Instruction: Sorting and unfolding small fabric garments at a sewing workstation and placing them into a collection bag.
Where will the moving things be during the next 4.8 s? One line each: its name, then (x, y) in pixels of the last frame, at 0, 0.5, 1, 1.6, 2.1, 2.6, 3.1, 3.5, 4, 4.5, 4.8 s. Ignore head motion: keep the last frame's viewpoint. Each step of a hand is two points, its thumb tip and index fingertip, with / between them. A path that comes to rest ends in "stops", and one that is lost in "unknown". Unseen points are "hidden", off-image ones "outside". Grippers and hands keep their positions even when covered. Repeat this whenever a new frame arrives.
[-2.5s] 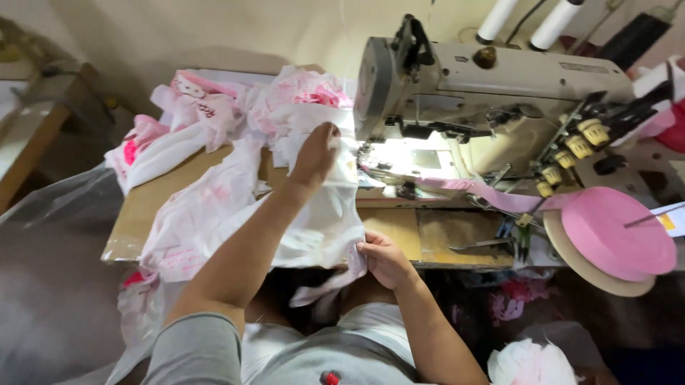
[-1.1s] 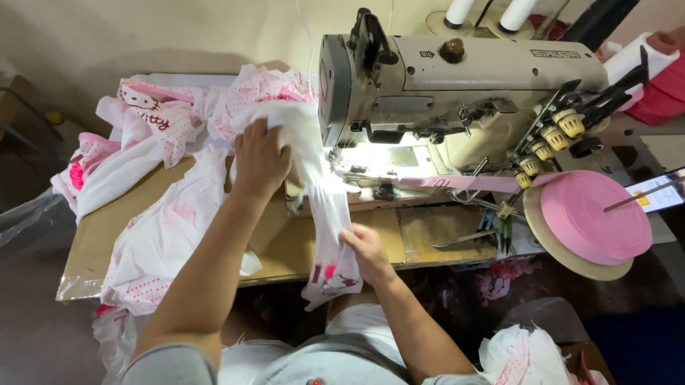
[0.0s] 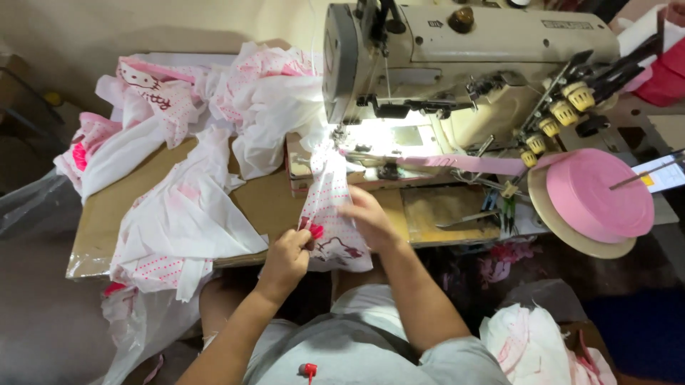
white Hello Kitty garment with pink dots: (321, 192) (328, 196) (307, 163) (303, 136) (300, 109) (282, 107) (323, 217) (268, 238) (263, 201) (296, 197) (295, 188)
left hand: (302, 252)/(311, 251) (303, 251)/(315, 245) (296, 150)/(294, 145) (321, 157)/(330, 145) (313, 134)/(320, 121) (281, 133)/(279, 107) (308, 220)/(312, 208) (324, 275)/(332, 274) (285, 203)/(282, 200) (325, 181)/(327, 162) (329, 186)/(332, 159)
right hand: (337, 209)/(333, 198) (347, 190)/(348, 192) (351, 200)/(350, 212) (352, 189)/(360, 177) (346, 174)/(342, 163) (351, 192)/(346, 174) (363, 250)/(365, 249) (289, 238)/(268, 194) (297, 240)/(302, 236) (357, 225)/(353, 225) (337, 203)/(335, 182)

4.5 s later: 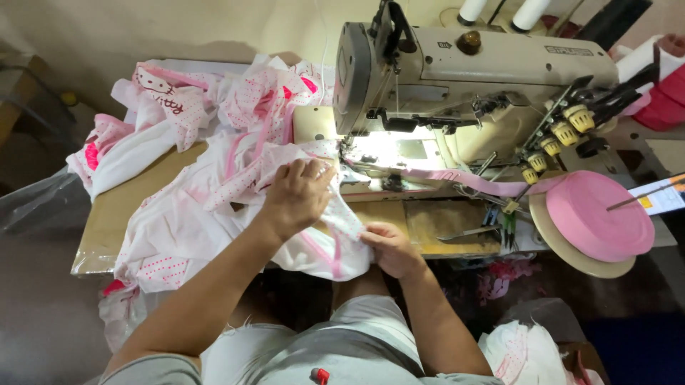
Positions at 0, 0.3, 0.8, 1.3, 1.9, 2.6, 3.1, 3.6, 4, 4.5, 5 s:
white Hello Kitty garment with pink dots: (300, 203) (298, 195) (299, 192) (311, 188) (320, 181) (310, 187) (297, 134) (287, 118) stops
white Hello Kitty garment with pink dots: (173, 230) (173, 230) (173, 230) (173, 230) (173, 230) (173, 230) (173, 230) (173, 221) (176, 220) (136, 250) (228, 252)
left hand: (329, 189)/(332, 171) (332, 195)/(337, 169) (347, 192)/(345, 165) (336, 223)/(342, 196) (323, 141)/(320, 121) (312, 241)/(316, 235) (302, 140)/(306, 139) (234, 230)/(224, 217) (194, 219)/(199, 205) (19, 207)/(26, 178) (252, 213)/(238, 205)
right hand: (358, 234)/(354, 234) (340, 212)/(338, 191) (364, 217)/(358, 210) (373, 230)/(369, 231) (352, 216)/(349, 218) (359, 219)/(365, 209) (350, 177)/(347, 169) (256, 189)/(254, 160) (257, 202)/(250, 168) (315, 246)/(299, 224) (304, 270)/(300, 268)

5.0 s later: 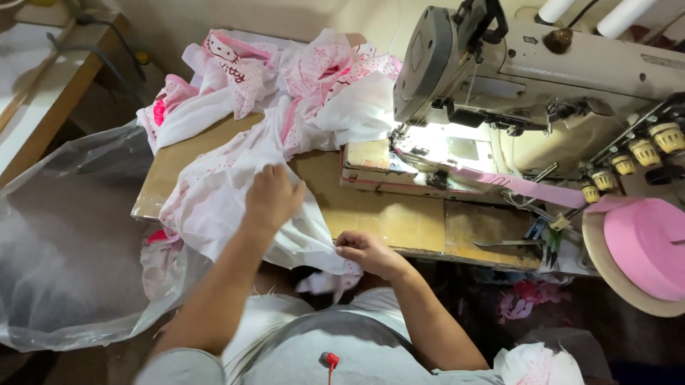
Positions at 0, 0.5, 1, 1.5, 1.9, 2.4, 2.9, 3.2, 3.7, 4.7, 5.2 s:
white Hello Kitty garment with pink dots: (273, 219) (332, 207) (358, 216) (364, 171) (381, 144) (375, 176) (386, 211) (384, 194) (369, 164) (359, 94) (356, 170)
left hand: (295, 188)/(282, 178) (370, 150)/(372, 143) (399, 175)/(400, 152) (335, 170)/(332, 156) (365, 132)/(367, 109) (340, 189)/(344, 189) (350, 200)/(354, 203) (352, 227)/(359, 214) (358, 168)/(353, 152) (371, 111)/(375, 100) (366, 223)/(369, 217)
right hand: (337, 250)/(333, 248) (378, 218)/(379, 220) (409, 223)/(407, 228) (397, 214)/(394, 218) (392, 198)/(392, 200) (400, 191)/(405, 192) (442, 243)/(436, 229) (413, 194)/(410, 196) (399, 203)/(393, 211) (399, 174)/(398, 159) (382, 211)/(364, 215)

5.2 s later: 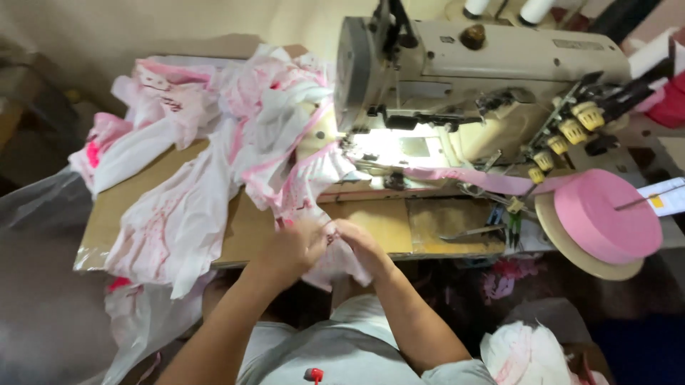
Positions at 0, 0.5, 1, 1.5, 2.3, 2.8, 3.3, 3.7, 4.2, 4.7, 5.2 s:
white Hello Kitty garment with pink dots: (300, 187) (327, 226) (232, 212) (286, 206) (313, 197) (313, 190) (313, 175) (313, 189) (303, 172) (293, 134) (281, 118)
left hand: (322, 238)/(326, 230) (315, 308)/(312, 298) (232, 275)/(249, 236) (323, 181)/(334, 164) (333, 183)/(337, 183) (333, 177)/(329, 147) (325, 155)/(314, 133) (297, 236)/(298, 227) (287, 166)/(298, 161) (286, 128)/(294, 103) (195, 204)/(195, 199)
right hand: (337, 223)/(321, 229) (416, 237)/(421, 244) (284, 225)/(286, 219) (327, 211)/(326, 201) (374, 221)/(373, 223) (356, 233)/(354, 231) (343, 203)/(347, 201) (358, 219)/(363, 196) (360, 199)/(359, 181) (319, 201)/(319, 204) (251, 177)/(253, 142)

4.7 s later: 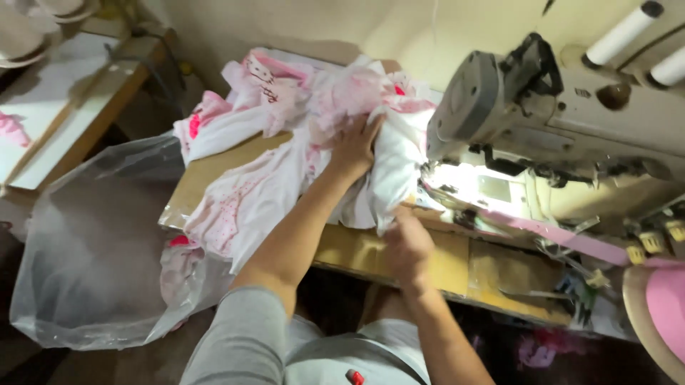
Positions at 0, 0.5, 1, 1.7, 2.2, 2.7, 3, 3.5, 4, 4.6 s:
white Hello Kitty garment with pink dots: (380, 150) (377, 134) (377, 134) (377, 134) (377, 134) (377, 134) (377, 134) (377, 134) hidden hidden
white Hello Kitty garment with pink dots: (244, 203) (244, 197) (245, 195) (255, 231) (264, 202) (260, 219) (315, 206) (350, 218) (364, 210) (408, 192)
left hand: (368, 140)/(382, 118) (269, 192)/(269, 187) (219, 168)/(213, 152) (248, 236)/(269, 231) (210, 146)/(218, 143) (316, 209)/(319, 199) (362, 182)/(365, 173) (411, 208)/(423, 192) (401, 203)/(407, 194) (387, 152)/(382, 119)
right hand: (389, 222)/(388, 224) (324, 179)/(335, 147) (328, 210)/(331, 181) (282, 182)/(282, 155) (363, 239)/(355, 233) (340, 281)/(337, 270) (376, 265)/(375, 262) (421, 264)/(418, 268) (427, 256)/(423, 261) (412, 222)/(410, 223)

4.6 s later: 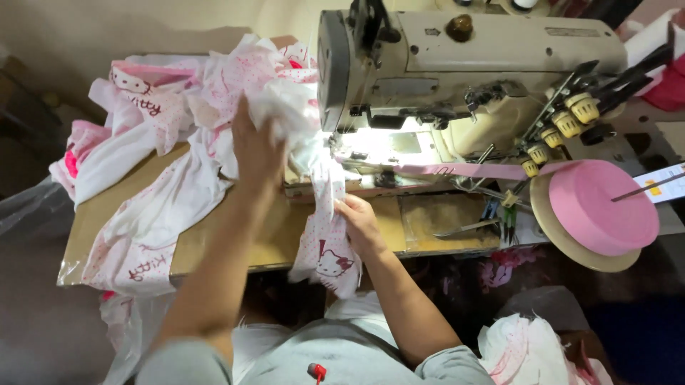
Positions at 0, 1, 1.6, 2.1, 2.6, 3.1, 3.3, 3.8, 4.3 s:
white Hello Kitty garment with pink dots: (310, 176) (311, 202) (319, 201) (300, 167) (291, 136) (280, 102) (262, 114) (322, 212) (231, 250)
left hand: (284, 141)/(268, 109) (274, 244)/(286, 255) (292, 260)/(304, 247) (290, 155)/(285, 143) (311, 159)/(313, 148) (281, 105)/(287, 99) (305, 227)/(309, 220) (295, 242)/(284, 239) (329, 362)/(332, 362)
right hand: (331, 203)/(330, 204) (332, 230)/(331, 223) (338, 199)/(338, 207) (346, 203)/(342, 212) (343, 199)/(346, 186) (339, 188)/(336, 172) (342, 206)/(336, 188) (374, 227)/(369, 219) (260, 214)/(242, 173)

